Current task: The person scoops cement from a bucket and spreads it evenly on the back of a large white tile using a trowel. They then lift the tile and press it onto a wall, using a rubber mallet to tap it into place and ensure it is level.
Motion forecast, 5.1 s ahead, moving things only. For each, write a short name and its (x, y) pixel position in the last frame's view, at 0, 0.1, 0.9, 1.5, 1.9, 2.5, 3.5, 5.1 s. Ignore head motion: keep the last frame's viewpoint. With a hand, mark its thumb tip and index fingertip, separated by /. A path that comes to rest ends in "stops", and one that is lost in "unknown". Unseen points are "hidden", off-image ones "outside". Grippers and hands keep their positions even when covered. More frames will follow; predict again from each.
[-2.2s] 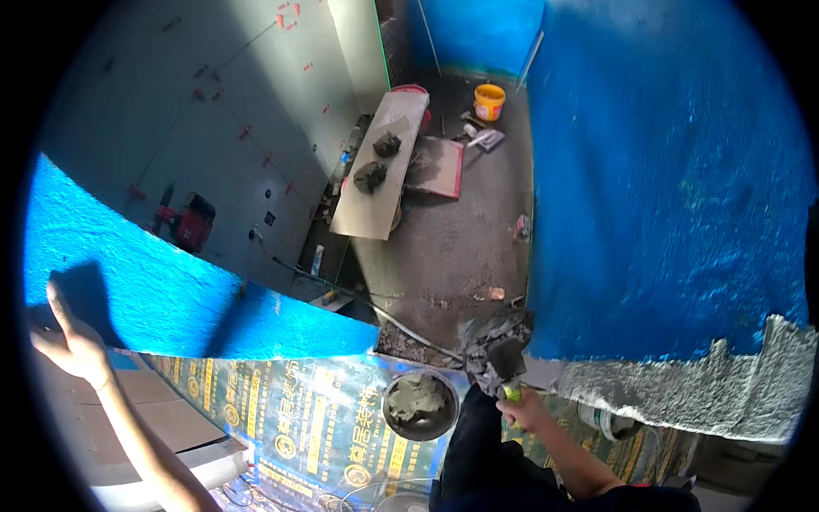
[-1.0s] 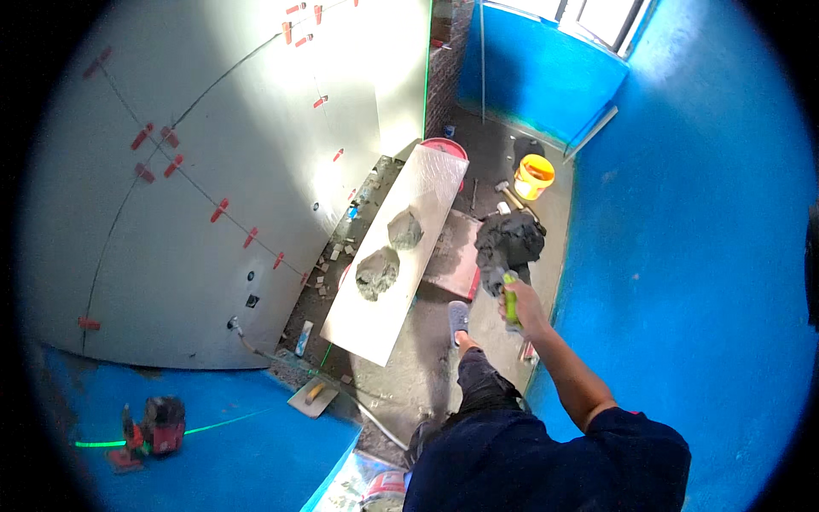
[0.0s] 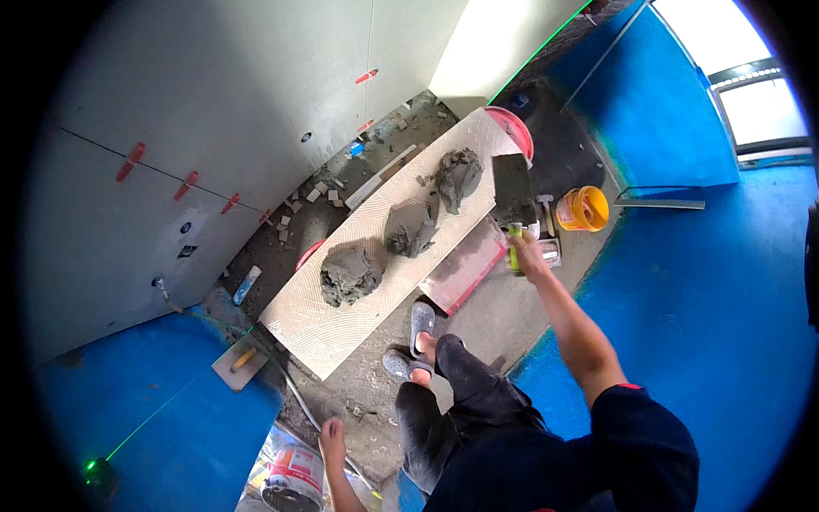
trowel with yellow-green handle: (514, 207) (504, 213) (472, 216) (440, 254) (458, 225) (457, 242) (497, 188) (504, 202)
left hand: (338, 424)/(339, 425) (334, 404)/(334, 406) (305, 343)/(285, 356) (299, 338)/(279, 353) (302, 339)/(282, 352) (299, 338)/(281, 351) (306, 340)/(286, 354) (296, 341)/(279, 354)
right hand: (508, 233)/(512, 236) (511, 231)/(518, 234) (487, 207)/(495, 225) (445, 253)/(461, 263) (472, 240)/(485, 229) (469, 252)/(483, 242) (507, 199)/(520, 197) (505, 222)/(514, 223)

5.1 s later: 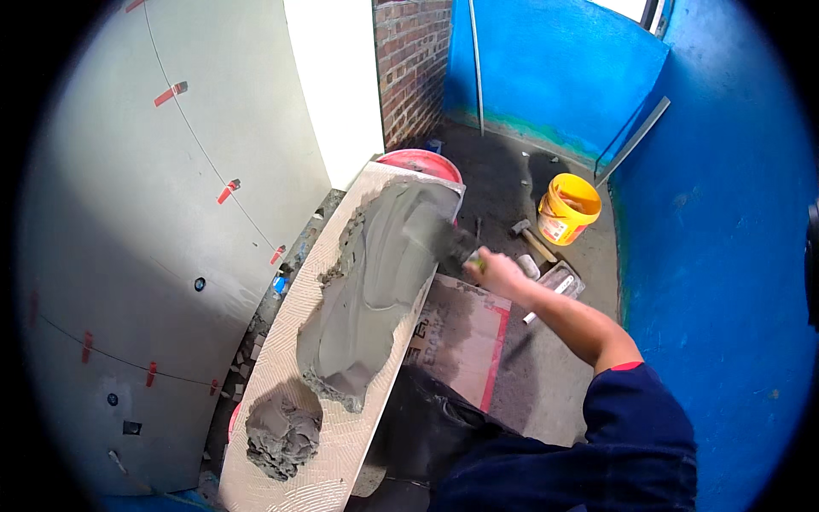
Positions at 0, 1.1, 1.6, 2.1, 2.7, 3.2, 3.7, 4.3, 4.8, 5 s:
trowel with yellow-green handle: (450, 244) (434, 190) (367, 321) (392, 241) (425, 238) (454, 178) (430, 168) (416, 172) (389, 180) (354, 190)
right hand: (466, 269)/(483, 265) (453, 188)/(469, 206) (388, 317)/(405, 304) (406, 247)/(428, 248) (444, 229)/(466, 233) (469, 180)/(487, 184) (443, 173)/(459, 171) (432, 165)/(443, 171) (397, 166)/(404, 182) (361, 177)/(366, 192)

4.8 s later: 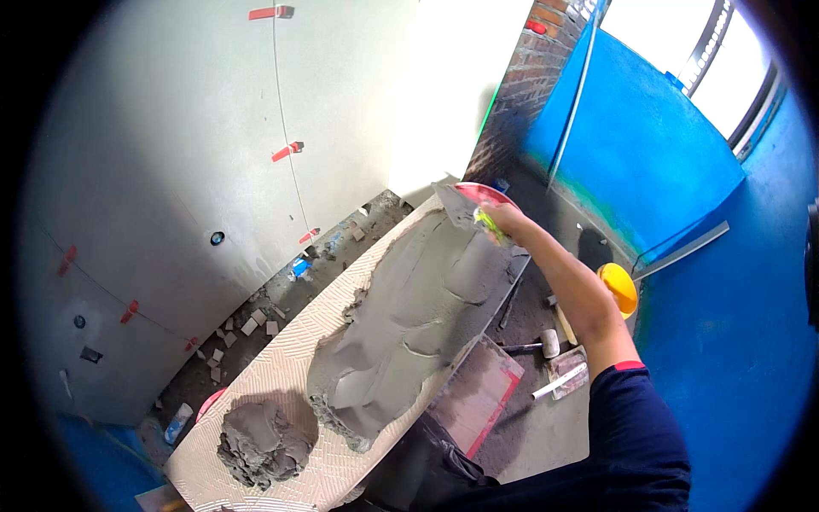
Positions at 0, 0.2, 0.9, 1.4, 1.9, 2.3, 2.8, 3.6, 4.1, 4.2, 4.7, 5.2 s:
trowel with yellow-green handle: (466, 212) (426, 207) (397, 239) (471, 243) (357, 434) (368, 327) (432, 324) (439, 405) (518, 299) (500, 339) (483, 320) (512, 304)
right hand: (480, 202)/(480, 221) (438, 197)/(438, 215) (414, 227)/(424, 235) (482, 230)/(492, 254) (385, 430)/(411, 442) (397, 351)/(427, 349) (455, 334)/(477, 348) (475, 410)/(496, 395) (536, 295)/(553, 324) (518, 337)/(528, 361) (510, 337)/(529, 320) (536, 309)/(536, 327)

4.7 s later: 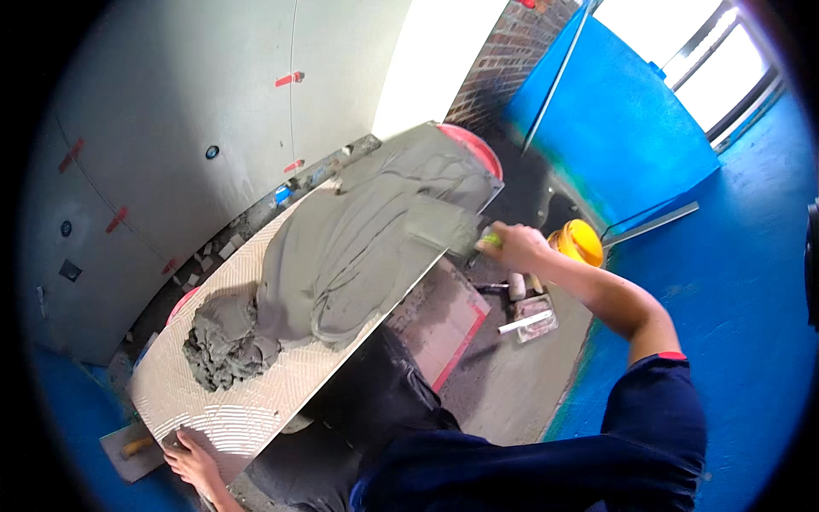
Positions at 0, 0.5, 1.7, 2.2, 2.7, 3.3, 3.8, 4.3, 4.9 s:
trowel with yellow-green handle: (457, 232) (484, 231) (403, 314) (263, 398) (297, 293) (379, 208) (265, 300) (362, 151) (257, 275)
left hand: (178, 433)/(160, 444) (177, 435)/(159, 446) (183, 430)/(163, 443) (181, 432)/(167, 440) (187, 437)/(166, 445) (187, 439)/(167, 445) (187, 443)/(167, 447) stops
right hand: (482, 246)/(500, 238) (506, 236)/(506, 255) (439, 327)/(445, 345) (284, 400)/(313, 424) (327, 307)/(344, 274) (397, 225)/(427, 217) (294, 285)/(321, 295) (369, 154)/(390, 151) (273, 243)/(294, 250)

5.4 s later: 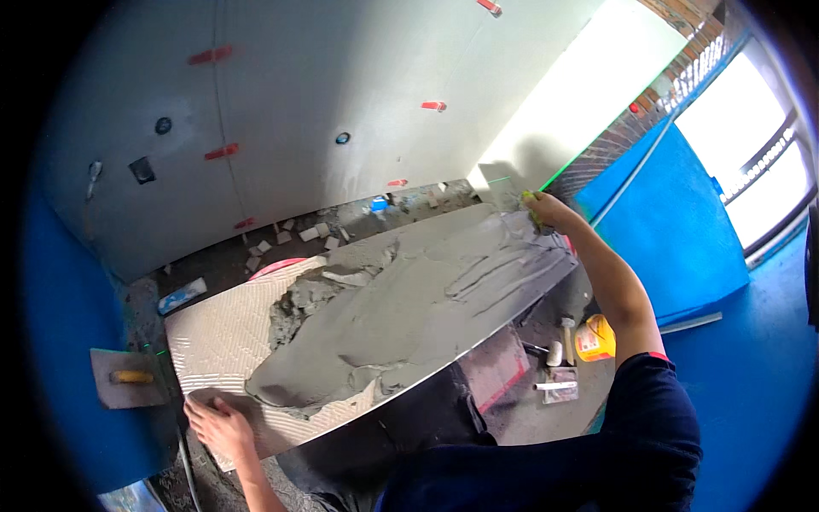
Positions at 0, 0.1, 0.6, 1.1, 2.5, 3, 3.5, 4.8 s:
trowel with yellow-green handle: (511, 195) (530, 215) (361, 321) (328, 333) (559, 241) (523, 249) (566, 258) (436, 382)
left hand: (211, 404)/(183, 400) (212, 402)/(184, 398) (216, 401)/(186, 399) (213, 404)/(186, 397) (205, 410)/(186, 403) (200, 405)/(186, 402) (199, 406)/(183, 401) (194, 409)/(179, 395)
right hand: (516, 197)/(520, 210) (542, 206)/(542, 220) (398, 314)/(404, 341) (354, 344)/(376, 329) (577, 247)/(575, 259) (542, 254)/(536, 277) (578, 262)/(576, 286) (482, 401)/(492, 385)

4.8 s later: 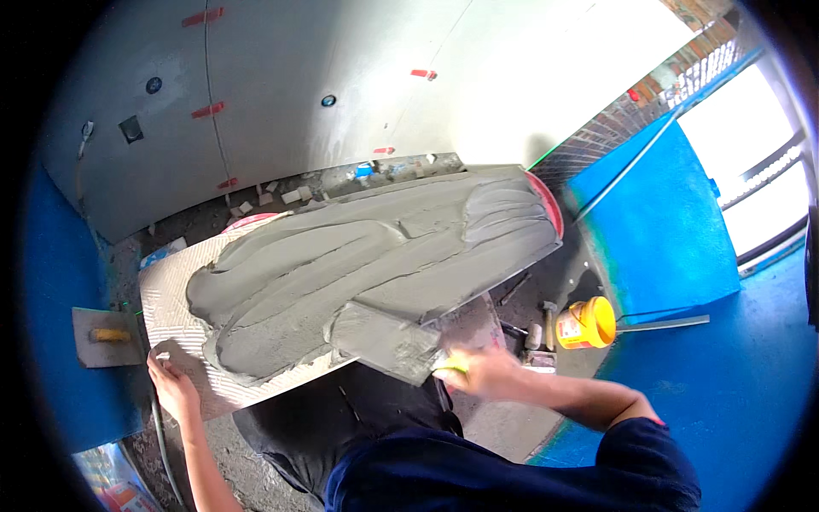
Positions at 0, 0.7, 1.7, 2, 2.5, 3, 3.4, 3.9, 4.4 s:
trowel with yellow-green handle: (403, 348) (297, 377) (317, 412) (273, 411) (276, 443) (215, 381) (234, 323) (275, 284) (314, 210)
left hand: (163, 363)/(150, 348) (170, 360)/(156, 347) (168, 358)/(156, 345) (171, 365)/(175, 365) (169, 369)/(184, 372) (163, 370)/(184, 375) (167, 376)/(180, 375) (165, 371)/(167, 372) (163, 378)/(164, 379)
right hand: (449, 373)/(462, 357) (332, 392)/(351, 404) (362, 432)/(369, 421) (320, 430)/(336, 407) (321, 450)/(335, 445) (243, 387)/(267, 412) (271, 333)/(282, 295) (317, 294)/(333, 263) (330, 219)/(364, 226)

